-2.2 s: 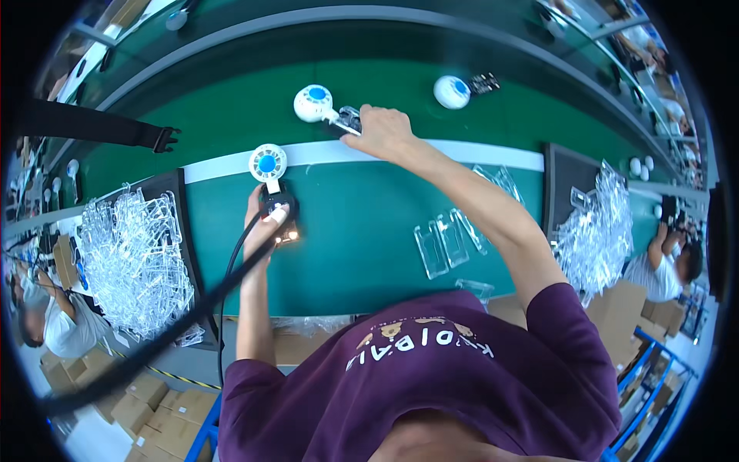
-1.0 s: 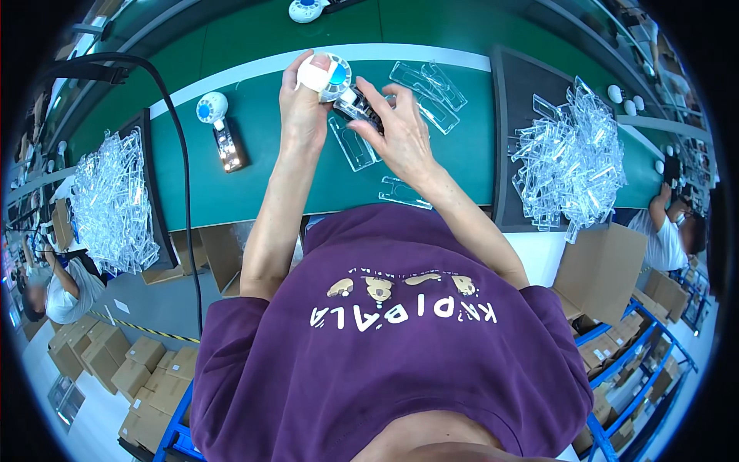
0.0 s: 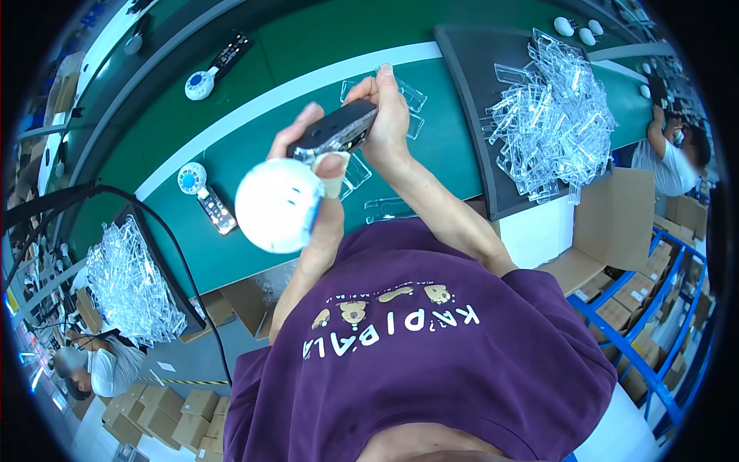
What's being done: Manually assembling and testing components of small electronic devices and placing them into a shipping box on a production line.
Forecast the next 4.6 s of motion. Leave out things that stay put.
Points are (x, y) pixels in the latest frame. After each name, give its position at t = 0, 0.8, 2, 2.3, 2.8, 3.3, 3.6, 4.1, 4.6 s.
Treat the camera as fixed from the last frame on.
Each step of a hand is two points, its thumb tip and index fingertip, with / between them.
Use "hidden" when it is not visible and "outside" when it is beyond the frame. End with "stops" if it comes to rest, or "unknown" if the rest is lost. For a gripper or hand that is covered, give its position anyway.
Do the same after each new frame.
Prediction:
white handheld fan with lit circuit board: (206, 196) (206, 196) (206, 196) (206, 196) (206, 196) (206, 196) (206, 196) (193, 211) (209, 186)
white handheld fan with black handle: (303, 173) (194, 93) stops
white handheld fan with black handle: (216, 67) (180, 100) (275, 108) (272, 108) (281, 128) (316, 133) (300, 35) (246, 47) (246, 47)
clear plastic cover: (338, 142) (375, 29) hidden hidden hidden hidden hidden hidden hidden
clear plastic cover: (410, 95) (410, 95) (304, 112) (306, 115) (327, 123) (351, 109) (309, 44) hidden hidden
clear plastic cover: (352, 89) (352, 89) (352, 89) (352, 89) (352, 89) (352, 89) (352, 89) (344, 98) (424, 101)
left hand: (335, 156)/(308, 123) (176, 106)/(176, 128) (259, 95)/(260, 85) (257, 96)/(253, 83) (289, 108)/(289, 98) (361, 111)/(330, 83) (297, 15)/(297, 14) (172, 184)/(152, 203) (204, 163)/(189, 162)
right hand: (385, 70)/(354, 97) (405, 21)/(410, 22) (316, 135)/(319, 93) (327, 148)/(321, 104) (347, 108)/(346, 90) (379, 69)/(358, 90) (359, 91)/(359, 85) (350, 91)/(336, 85) (446, 118)/(443, 103)

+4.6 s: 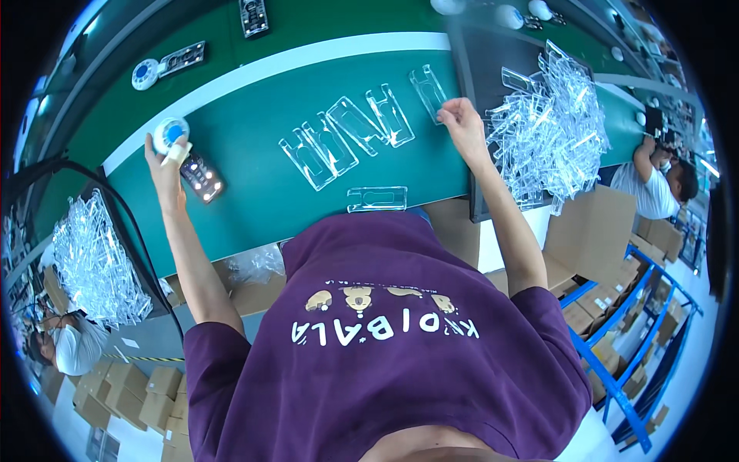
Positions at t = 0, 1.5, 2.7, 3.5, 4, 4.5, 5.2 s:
white handheld fan with lit circuit board: (185, 158) (292, 94) (73, 117) stops
white handheld fan with black handle: hidden (382, 4) (382, 4) (274, 60) (271, 70) (285, 122) (156, 36)
clear plastic cover: (428, 94) (332, 104) (206, 38) hidden hidden hidden hidden
clear plastic cover: (390, 115) hidden (397, 111) (310, 69) (322, 72) (335, 102) (205, 79)
left hand: (182, 132)/(166, 130) (291, 69)/(311, 62) (280, 19)/(242, 27) (248, 26)/(240, 32) (264, 55)/(268, 45) (338, 106)/(313, 76) (197, 35)/(168, 49)
right hand: (446, 114)/(445, 98) (332, 112)/(328, 75) (403, 130)/(411, 115) (315, 93)/(318, 46) (328, 100)/(331, 52) (374, 57)/(348, 75) (384, 136)/(363, 133)

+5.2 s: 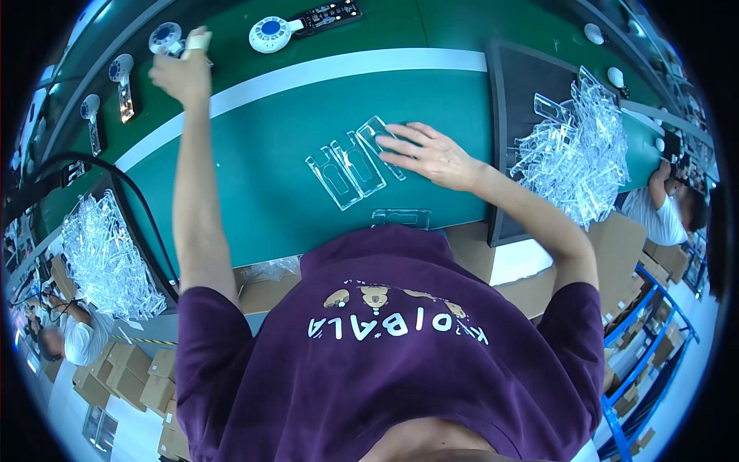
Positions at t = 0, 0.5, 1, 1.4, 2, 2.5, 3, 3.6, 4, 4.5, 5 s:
white handheld fan with black handle: (171, 44) (74, 153) stops
white handheld fan with black handle: (299, 27) (270, 24) (322, 61) (320, 65) (323, 117) (378, 8) (314, 13) (166, 67) stops
white handheld fan with black handle: hidden outside outside outside outside outside (336, 36) (312, 107) (333, 119) (341, 147) (349, 31)
white handheld fan with black handle: (597, 35) (597, 35) (597, 35) (597, 35) (597, 35) (597, 35) (597, 35) (597, 35) (597, 35) outside outside
clear plastic cover: (231, 84) (168, 77) hidden hidden hidden hidden hidden hidden hidden hidden hidden
clear plastic cover: (380, 146) (398, 140) (348, 67) (342, 74) (371, 99) (408, 15) hidden hidden hidden hidden hidden
clear plastic cover: (359, 164) (359, 164) (359, 164) (359, 164) (359, 164) (359, 164) (356, 160) (343, 103) (356, 104) (376, 111) (362, 26)
left hand: (218, 31)/(185, 44) (252, 13)/(239, 35) (305, 30)/(276, 33) (310, 34)/(286, 39) (360, 95)/(327, 65) (290, 29)/(238, 36) outside/(178, 8) (293, 48)/(306, 46) (310, 65)/(296, 44) (372, 109)/(350, 82) outside
right hand: (413, 157)/(392, 153) (419, 151)/(408, 136) (349, 88)/(361, 41) (346, 108)/(353, 60) (418, 55)/(380, 69) outside/(434, 3) (363, 163)/(376, 135) (359, 114)/(365, 74) (360, 134)/(378, 84) (420, 71)/(387, 81) (400, 39)/(397, 51)

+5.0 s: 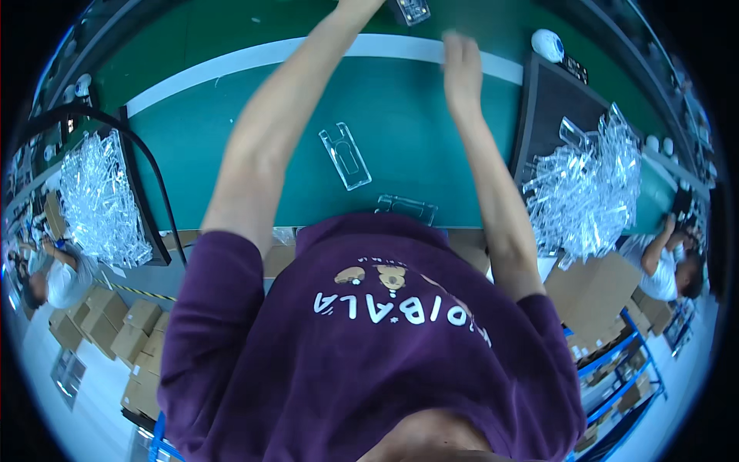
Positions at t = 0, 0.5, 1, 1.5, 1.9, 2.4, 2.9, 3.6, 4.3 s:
white handheld fan with black handle: (410, 10) outside stops
white handheld fan with black handle: outside outside outside (409, 14) (418, 24) (399, 98) outside outside outside
white handheld fan with black handle: (557, 53) (557, 53) (557, 53) (557, 53) (557, 53) (557, 53) (486, 18) outside (424, 34)
clear plastic cover: (412, 10) outside hidden hidden hidden hidden hidden hidden hidden
clear plastic cover: (345, 156) (351, 143) (523, 67) (417, 35) (444, 51) (443, 103) (355, 16) outside hidden
clear plastic cover: (406, 209) (406, 209) (406, 209) (406, 209) (406, 209) (406, 209) (406, 209) (457, 144) (434, 55)
left hand: outside outside outside outside (411, 3)/outside (431, 84)/(412, 48) outside outside outside
right hand: (448, 33)/(440, 43) (355, 164)/(362, 133) (518, 92)/(497, 73) (409, 62)/(437, 28) (426, 74)/(455, 35) (466, 62)/(439, 60) (427, 79)/(428, 87) (456, 157)/(453, 136) (434, 78)/(461, 43)

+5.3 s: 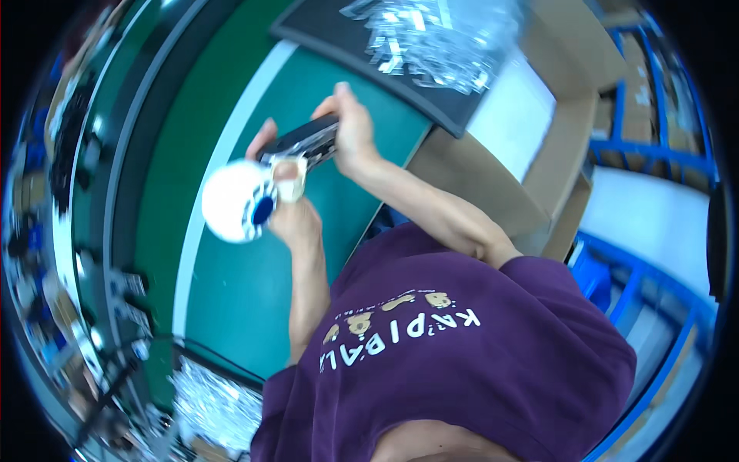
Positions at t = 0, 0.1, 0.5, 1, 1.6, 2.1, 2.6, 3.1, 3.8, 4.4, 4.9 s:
white handheld fan with black handle: (266, 179) (285, 191) (141, 183) hidden hidden hidden (191, 266) stops
clear plastic cover: (306, 150) (318, 158) (167, 179) hidden hidden hidden hidden hidden hidden hidden hidden
white paper sheet: (512, 118) (512, 118) (512, 118) (531, 113) (662, 264) (546, 220) hidden hidden hidden hidden hidden
clear plastic bags of covers: hidden hidden hidden hidden (486, 163) (486, 163) (486, 163) (455, 166) (440, 150) (509, 108) (287, 213)
left hand: (288, 158)/(260, 134) (319, 167)/(285, 138) (134, 168)/(137, 165) (135, 172)/(134, 187) (188, 35)/(187, 39) (206, 47)/(211, 41) (490, 148)/(486, 126) (421, 129)/(399, 126) (441, 123)/(409, 120) (525, 128)/(483, 84) (306, 200)/(252, 197)
right hand: (344, 85)/(314, 115) (354, 88)/(322, 125) (512, 121)/(508, 117) (522, 150)/(525, 156) (667, 282)/(671, 277) (506, 247)/(509, 232) (574, 259)/(574, 256) (490, 173)/(496, 189) (437, 138)/(439, 143) (512, 109)/(494, 91) (276, 169)/(266, 177)

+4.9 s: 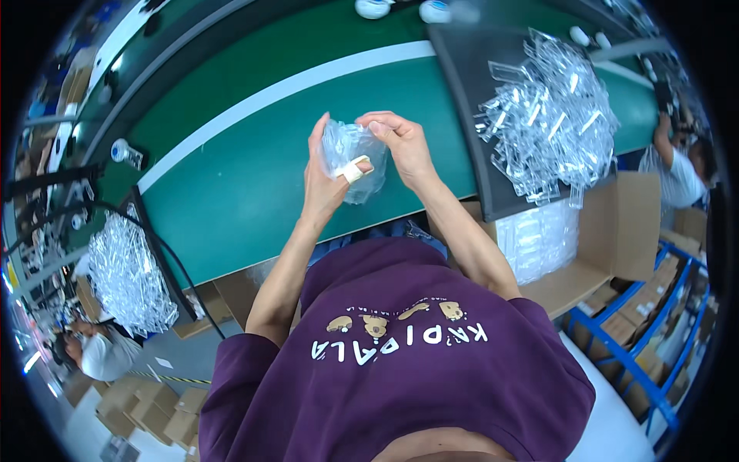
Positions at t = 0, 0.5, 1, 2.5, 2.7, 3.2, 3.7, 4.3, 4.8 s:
white handheld fan with black handle: (376, 7) (376, 7) (376, 7) (376, 7) (376, 7) (376, 7) (376, 7) (376, 7) (171, 117)
clear plastic bags of covers: (352, 156) (320, 144) (324, 147) (295, 193) (295, 192) (237, 199) (267, 300) (247, 272) (247, 272)
clear plastic bag: hidden (284, 130) (284, 150) (231, 165) (226, 178) (235, 200) hidden hidden hidden
clear plastic cover: hidden hidden hidden hidden hidden hidden (241, 148) (267, 142) (262, 46)
left hand: (370, 160)/(334, 125) (296, 116)/(279, 102) (275, 134)/(274, 122) (207, 156)/(206, 141) (207, 165)/(208, 159) (230, 249)/(226, 232) (255, 293)/(257, 287) (181, 148)/(172, 145) (158, 117)/(149, 130)
right hand: (374, 122)/(360, 121) (338, 114)/(330, 117) (333, 119)/(321, 123) (310, 167)/(302, 170) (311, 166)/(303, 170) (269, 162)/(260, 165) (256, 147)/(235, 150) (282, 136)/(274, 139) (269, 56)/(263, 38)

